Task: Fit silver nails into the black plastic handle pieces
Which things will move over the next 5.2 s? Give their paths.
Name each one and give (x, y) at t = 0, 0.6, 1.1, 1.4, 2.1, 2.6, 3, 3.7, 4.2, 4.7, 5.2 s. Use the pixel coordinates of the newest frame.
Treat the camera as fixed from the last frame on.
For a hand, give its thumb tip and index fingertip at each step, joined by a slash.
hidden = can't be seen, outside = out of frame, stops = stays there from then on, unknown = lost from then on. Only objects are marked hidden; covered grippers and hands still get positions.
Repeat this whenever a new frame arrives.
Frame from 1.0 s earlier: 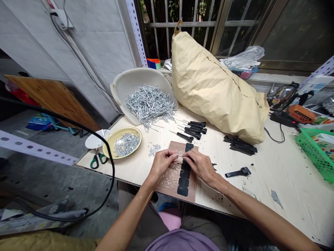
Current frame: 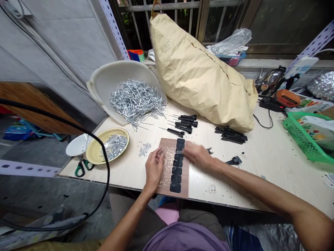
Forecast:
black plastic handle with nail: (198, 152) (200, 146) (240, 157) (238, 152) stops
black plastic handle with nail: (176, 132) (176, 132) (176, 132) (176, 132) (177, 133) (181, 139) (178, 158) (182, 158) (187, 157) stops
left hand: (163, 155)/(162, 149) (163, 155)/(162, 149) (166, 154)/(164, 149) (165, 155)/(164, 150) (140, 163)/(142, 156) (143, 159)/(146, 159) (143, 153)/(144, 156) (153, 155)/(153, 153) (160, 155)/(160, 153) stops
right hand: (186, 158)/(185, 164) (185, 149)/(184, 152) (221, 151)/(218, 151) (222, 150)/(220, 150) (168, 133)/(168, 132) (169, 137)/(168, 135) (164, 156)/(160, 153) (165, 156)/(164, 156) (170, 157)/(171, 157) stops

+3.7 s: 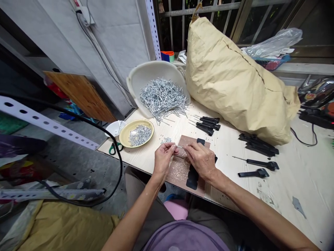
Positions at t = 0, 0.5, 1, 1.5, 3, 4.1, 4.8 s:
black plastic handle with nail: (201, 155) (207, 155) (207, 156) (206, 156) (219, 165) (219, 166) (239, 163)
left hand: (177, 146)/(175, 144) (182, 147)/(182, 146) (183, 148)/(182, 147) (183, 149)/(182, 147) (183, 150)/(181, 144) (184, 150)/(181, 143) (176, 149)/(176, 143)
right hand: (187, 150)/(185, 149) (191, 151)/(191, 152) (190, 152)/(190, 153) (189, 153)/(189, 152) (206, 156)/(204, 159) (205, 162)/(205, 167) (205, 130)/(205, 132)

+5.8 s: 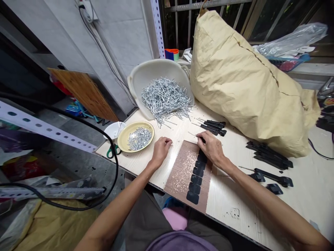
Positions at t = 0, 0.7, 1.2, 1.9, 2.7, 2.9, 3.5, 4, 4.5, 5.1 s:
black plastic handle with nail: (210, 143) (207, 160) (213, 162) (214, 164) (213, 165) (212, 165) (210, 166) (211, 166) (213, 169) (226, 165)
left hand: (172, 142)/(173, 143) (180, 147)/(178, 147) (185, 151)/(183, 149) (186, 152)/(186, 150) (186, 153)/(185, 154) (187, 154)/(185, 154) (186, 153)/(185, 155) (188, 156)/(185, 159) (190, 156)/(186, 160) (181, 154)/(182, 150)
right hand: (200, 139)/(196, 136) (191, 153)/(189, 152) (195, 156)/(195, 156) (195, 156)/(197, 158) (194, 157)/(195, 157) (193, 157)/(194, 157) (192, 157)/(194, 157) (193, 159)/(193, 160) (195, 161)/(195, 161) (209, 163)/(208, 166)

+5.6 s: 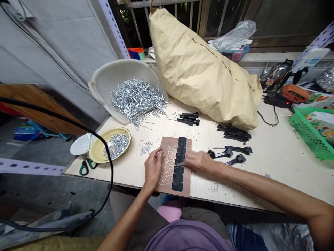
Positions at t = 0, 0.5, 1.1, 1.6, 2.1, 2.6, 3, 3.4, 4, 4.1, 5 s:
black plastic handle with nail: (239, 149) (239, 149) (239, 149) (239, 149) (251, 143) outside hidden hidden hidden hidden hidden
black plastic handle with nail: (223, 153) (223, 153) (223, 153) (223, 153) (243, 147) outside hidden hidden hidden hidden hidden
black plastic handle with nail: (201, 159) (203, 153) (204, 170) (230, 159) (241, 151) outside hidden hidden hidden hidden hidden
black plastic handle without nail: (234, 161) (234, 161) (234, 161) (234, 161) (234, 161) (234, 161) (234, 161) (233, 138) hidden hidden hidden
black plastic handle with nail: hidden hidden hidden hidden hidden hidden hidden (185, 122) (185, 123) (185, 124) (177, 141)
left hand: (162, 152)/(163, 148) (163, 152)/(163, 148) (163, 153)/(164, 149) (163, 152)/(164, 148) (164, 152)/(165, 149) (169, 153)/(170, 150) (166, 155)/(168, 152) (163, 156)/(166, 153) (144, 158)/(147, 151) (145, 154)/(147, 149) (156, 136)/(156, 138)
right hand: (189, 155)/(189, 159) (189, 151)/(190, 155) (189, 172)/(188, 172) (210, 158)/(209, 158) (228, 145)/(227, 147) outside (289, 190)/(280, 175) (228, 142)/(226, 138) (176, 122)/(177, 122) (177, 122)/(178, 123) (171, 141)/(164, 136)

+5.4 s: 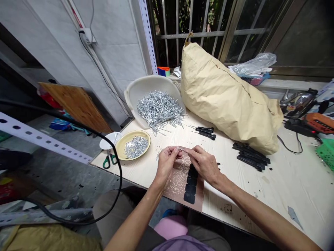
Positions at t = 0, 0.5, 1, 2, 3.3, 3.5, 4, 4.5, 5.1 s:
black plastic handle with nail: (204, 159) (212, 169) (219, 171) (220, 171) (221, 176) (223, 175) (227, 172) (224, 177) (223, 175)
left hand: (180, 149)/(180, 149) (186, 159)/(184, 160) (192, 160)/(192, 160) (195, 161)/(193, 162) (197, 162)/(194, 163) (198, 162)/(196, 163) (199, 162)/(196, 164) (198, 163)/(195, 166) (197, 163)/(194, 168)
right hand: (191, 156)/(183, 150) (198, 165)/(193, 163) (202, 167)/(198, 165) (202, 167)/(200, 166) (202, 166)/(203, 172) (203, 166)/(203, 170) (206, 167)/(205, 170) (204, 168)/(203, 170) (202, 169)/(203, 169)

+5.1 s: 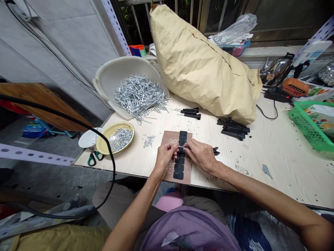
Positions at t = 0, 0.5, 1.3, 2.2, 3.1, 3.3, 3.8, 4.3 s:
black plastic handle with nail: (202, 150) (202, 151) (201, 152) (233, 224) (208, 169) (206, 160) (205, 154) (202, 151)
left hand: (180, 144)/(178, 149) (178, 144)/(178, 150) (178, 143)/(178, 149) (198, 216)/(203, 208) (175, 161)/(179, 169) (176, 155)/(179, 156) (179, 147)/(181, 148) (179, 143)/(181, 149)
right hand: (186, 149)/(187, 149) (185, 149)/(185, 149) (185, 147)/(184, 151) (209, 216)/(213, 206) (187, 166)/(188, 165) (187, 159)/(187, 158) (188, 151)/(187, 151) (187, 147)/(185, 148)

